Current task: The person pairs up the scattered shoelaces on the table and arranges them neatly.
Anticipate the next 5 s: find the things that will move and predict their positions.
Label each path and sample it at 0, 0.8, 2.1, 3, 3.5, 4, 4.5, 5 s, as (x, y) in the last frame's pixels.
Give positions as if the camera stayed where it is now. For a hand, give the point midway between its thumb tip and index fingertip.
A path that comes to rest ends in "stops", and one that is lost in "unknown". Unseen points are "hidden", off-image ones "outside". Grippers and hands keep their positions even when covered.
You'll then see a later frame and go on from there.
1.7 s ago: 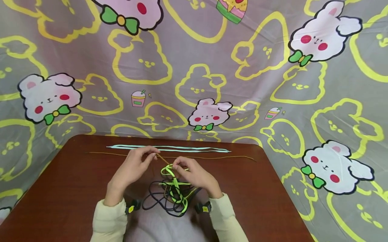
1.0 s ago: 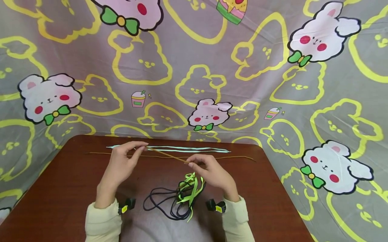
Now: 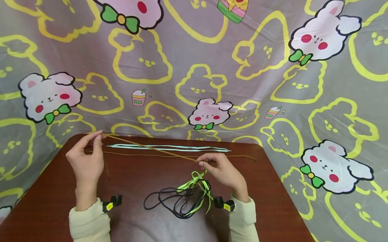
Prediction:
brown shoelace: (156, 149) (157, 147) (169, 151) (172, 157) (172, 159) (169, 166) (169, 161) (170, 158)
left hand: (100, 134) (82, 134) (72, 142) (83, 142) (85, 148) (74, 156) (77, 158) (79, 155)
right hand: (197, 167) (212, 161) (257, 152) (258, 158) (256, 164) (258, 169) (258, 168) (255, 163)

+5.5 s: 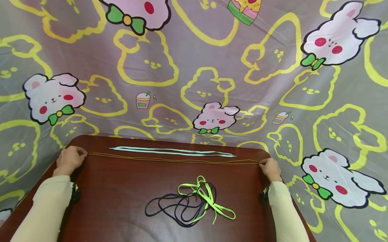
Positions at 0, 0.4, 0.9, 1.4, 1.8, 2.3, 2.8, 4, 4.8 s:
neon green shoelace: (209, 198) (209, 198) (209, 198) (209, 198) (185, 187) (188, 182) (194, 173) (193, 163) (191, 162)
left hand: (84, 155) (82, 154) (118, 151) (160, 167) (181, 187) (184, 186) (183, 180) (147, 163) (132, 159)
right hand: (260, 165) (259, 162) (234, 163) (190, 183) (183, 189) (186, 185) (204, 176) (243, 164) (253, 164)

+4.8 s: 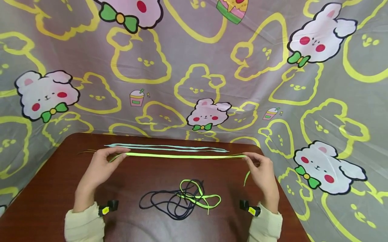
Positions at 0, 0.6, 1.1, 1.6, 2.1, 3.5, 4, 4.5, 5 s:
neon green shoelace: (185, 157) (179, 155) (172, 157) (167, 159) (163, 159) (162, 163) (167, 164) stops
neon green shoelace: (199, 197) (199, 197) (199, 197) (199, 197) (199, 197) (199, 197) (199, 197) (184, 195) (181, 177)
left hand: (127, 154) (108, 146) (96, 148) (92, 155) (91, 160) (101, 157) (130, 152) (172, 168) (181, 181)
right hand: (243, 157) (249, 159) (248, 161) (244, 165) (238, 166) (228, 161) (188, 180) (182, 185) (180, 176)

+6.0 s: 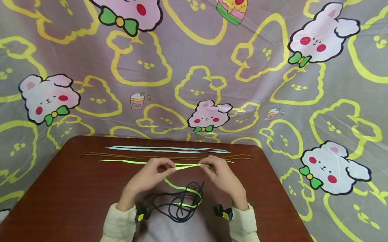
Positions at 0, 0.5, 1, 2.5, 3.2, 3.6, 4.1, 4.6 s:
neon green shoelace: (186, 167) (183, 165) (180, 161) (188, 158) (196, 163) (190, 164) (181, 166) (174, 164)
left hand: (176, 172) (170, 168) (166, 166) (151, 162) (143, 160) (127, 155) (115, 157) (109, 160)
right hand: (198, 169) (212, 163) (224, 159) (258, 154) (267, 155) (259, 157) (252, 164) (244, 167)

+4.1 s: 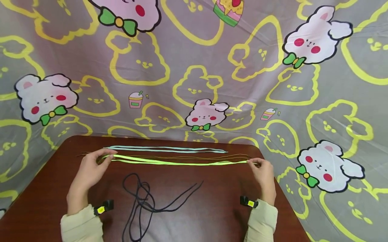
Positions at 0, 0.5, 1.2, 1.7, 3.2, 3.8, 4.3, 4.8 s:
neon green shoelace: (178, 163) (171, 161) (165, 167) stops
black shoelace: (144, 198) (144, 198) (144, 198) (144, 198) (144, 198) (164, 204) (166, 179) (174, 173)
left hand: (114, 155) (108, 158) (96, 167) (96, 163) (149, 153) (170, 163) (181, 168) (180, 171)
right hand: (248, 162) (241, 166) (233, 167) (231, 168) (182, 188) (180, 192) (177, 173) (205, 154)

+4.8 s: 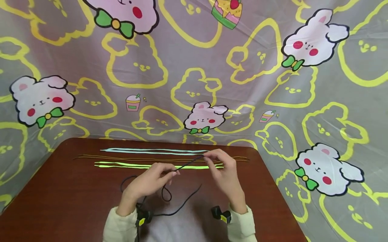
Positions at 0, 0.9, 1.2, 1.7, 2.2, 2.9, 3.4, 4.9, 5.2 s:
black shoelace: (171, 179) (177, 155) (179, 154) (180, 154) (177, 153) (168, 162) (166, 168) (165, 175) (165, 174)
left hand: (178, 176) (151, 161) (144, 159) (133, 154) (116, 153) (81, 157) (76, 170) stops
right hand: (203, 158) (249, 149) (257, 150) (265, 151) (265, 153) (253, 157) (254, 165) (254, 176) (253, 174)

